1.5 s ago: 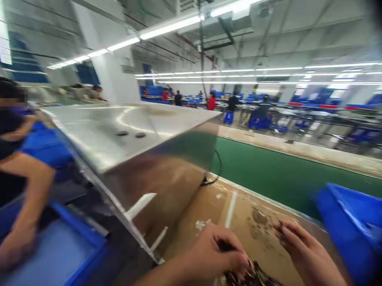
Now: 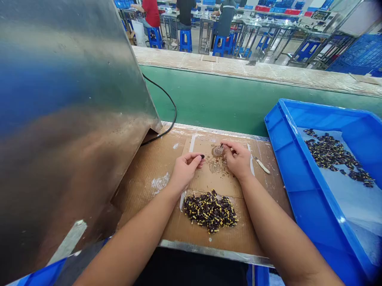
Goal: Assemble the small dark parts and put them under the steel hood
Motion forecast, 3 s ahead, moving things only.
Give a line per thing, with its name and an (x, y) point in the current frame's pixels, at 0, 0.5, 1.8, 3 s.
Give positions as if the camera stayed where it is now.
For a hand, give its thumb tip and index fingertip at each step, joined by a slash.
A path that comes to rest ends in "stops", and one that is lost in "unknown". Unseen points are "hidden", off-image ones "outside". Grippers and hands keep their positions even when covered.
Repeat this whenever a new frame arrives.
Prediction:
small dark plastic shell: (202, 156) (202, 157) (207, 164) (203, 169)
small black and yellow part: (221, 145) (223, 146) (218, 166) (207, 172)
left hand: (203, 157)/(203, 156) (203, 157)/(202, 156) (208, 169)/(206, 163) (204, 171)/(201, 171)
right hand: (225, 146)/(221, 143) (227, 146)/(224, 143) (222, 168)/(219, 165) (212, 180)/(210, 172)

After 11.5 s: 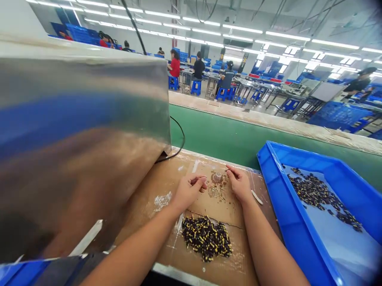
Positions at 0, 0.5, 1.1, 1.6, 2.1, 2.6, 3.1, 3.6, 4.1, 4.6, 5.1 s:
small dark plastic shell: (205, 180) (201, 180) (204, 184) (203, 184) (204, 184) (201, 182) (202, 183) (204, 186) stops
small black and yellow part: (227, 166) (230, 170) (226, 168) (220, 172) (220, 172) (222, 172) (223, 174) (218, 186) (221, 191) (219, 191) (215, 190)
left hand: (206, 178)/(207, 181) (202, 178)/(202, 182) (205, 184)/(203, 181) (205, 183)/(204, 183) (204, 184)/(204, 183) (204, 183)/(201, 178) (204, 183)/(203, 182) (204, 188)/(204, 179) (202, 195)/(213, 190) (206, 185)/(206, 184) (207, 186)/(206, 187)
right hand: (227, 171)/(227, 166) (229, 171)/(231, 170) (227, 171)/(224, 167) (223, 173)/(219, 170) (223, 173)/(219, 170) (226, 172)/(225, 171) (226, 173)/(225, 172) (221, 183)/(220, 186) (223, 187)/(224, 191) (222, 189)/(221, 192) (218, 192)/(217, 188)

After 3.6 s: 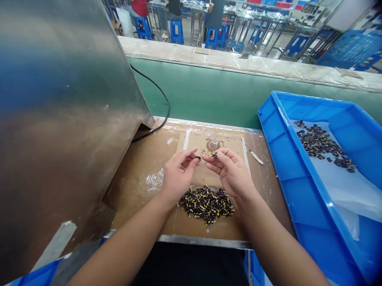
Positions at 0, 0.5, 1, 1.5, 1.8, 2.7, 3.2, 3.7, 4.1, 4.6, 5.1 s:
small dark plastic shell: (198, 157) (203, 159) (199, 154) (201, 156) (200, 157) (202, 158) (205, 161) (206, 160) (214, 157) (204, 164) (203, 166)
small black and yellow part: (214, 155) (218, 161) (216, 161) (211, 160) (209, 161) (207, 162) (207, 163) (208, 162) (217, 159) (207, 166) (205, 168)
left hand: (198, 160)/(197, 149) (197, 167)/(209, 161) (200, 156)/(199, 155) (201, 158)/(200, 158) (201, 159)/(199, 159) (201, 160)/(200, 158) (205, 165)/(203, 161) (204, 168)/(207, 159) (200, 164)/(206, 158) (201, 169)/(205, 166) (200, 171)/(204, 172)
right hand: (218, 152)/(217, 154) (221, 156)/(222, 160) (219, 158)/(219, 161) (215, 162)/(213, 158) (211, 167)/(212, 161) (209, 168)/(207, 163) (210, 171)/(208, 164) (212, 169)/(209, 164) (221, 165)/(218, 161) (211, 172)/(211, 173) (209, 175)/(208, 176)

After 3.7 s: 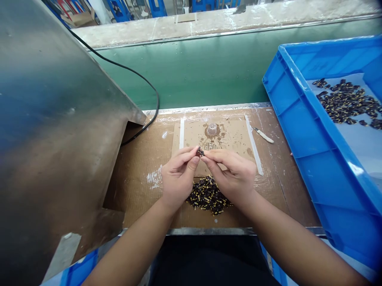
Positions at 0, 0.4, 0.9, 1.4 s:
small dark plastic shell: (199, 151) (206, 147) (197, 157) (195, 159)
small black and yellow part: (202, 153) (210, 149) (200, 158) (198, 161)
left hand: (199, 160)/(201, 150) (194, 157)/(198, 149) (195, 163)/(198, 159) (194, 165)/(197, 166)
right hand: (208, 160)/(201, 156) (216, 155)/(212, 152) (206, 165)/(204, 167) (203, 169)/(201, 171)

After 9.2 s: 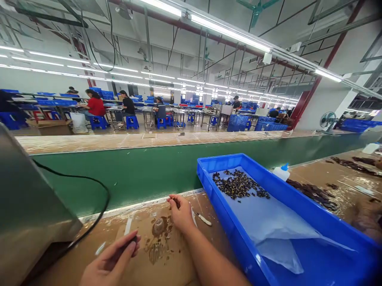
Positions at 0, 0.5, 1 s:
small black and yellow part: (169, 198) (165, 202) (158, 216)
right hand: (170, 201)/(168, 198) (165, 204)/(164, 200) (161, 214)/(158, 213)

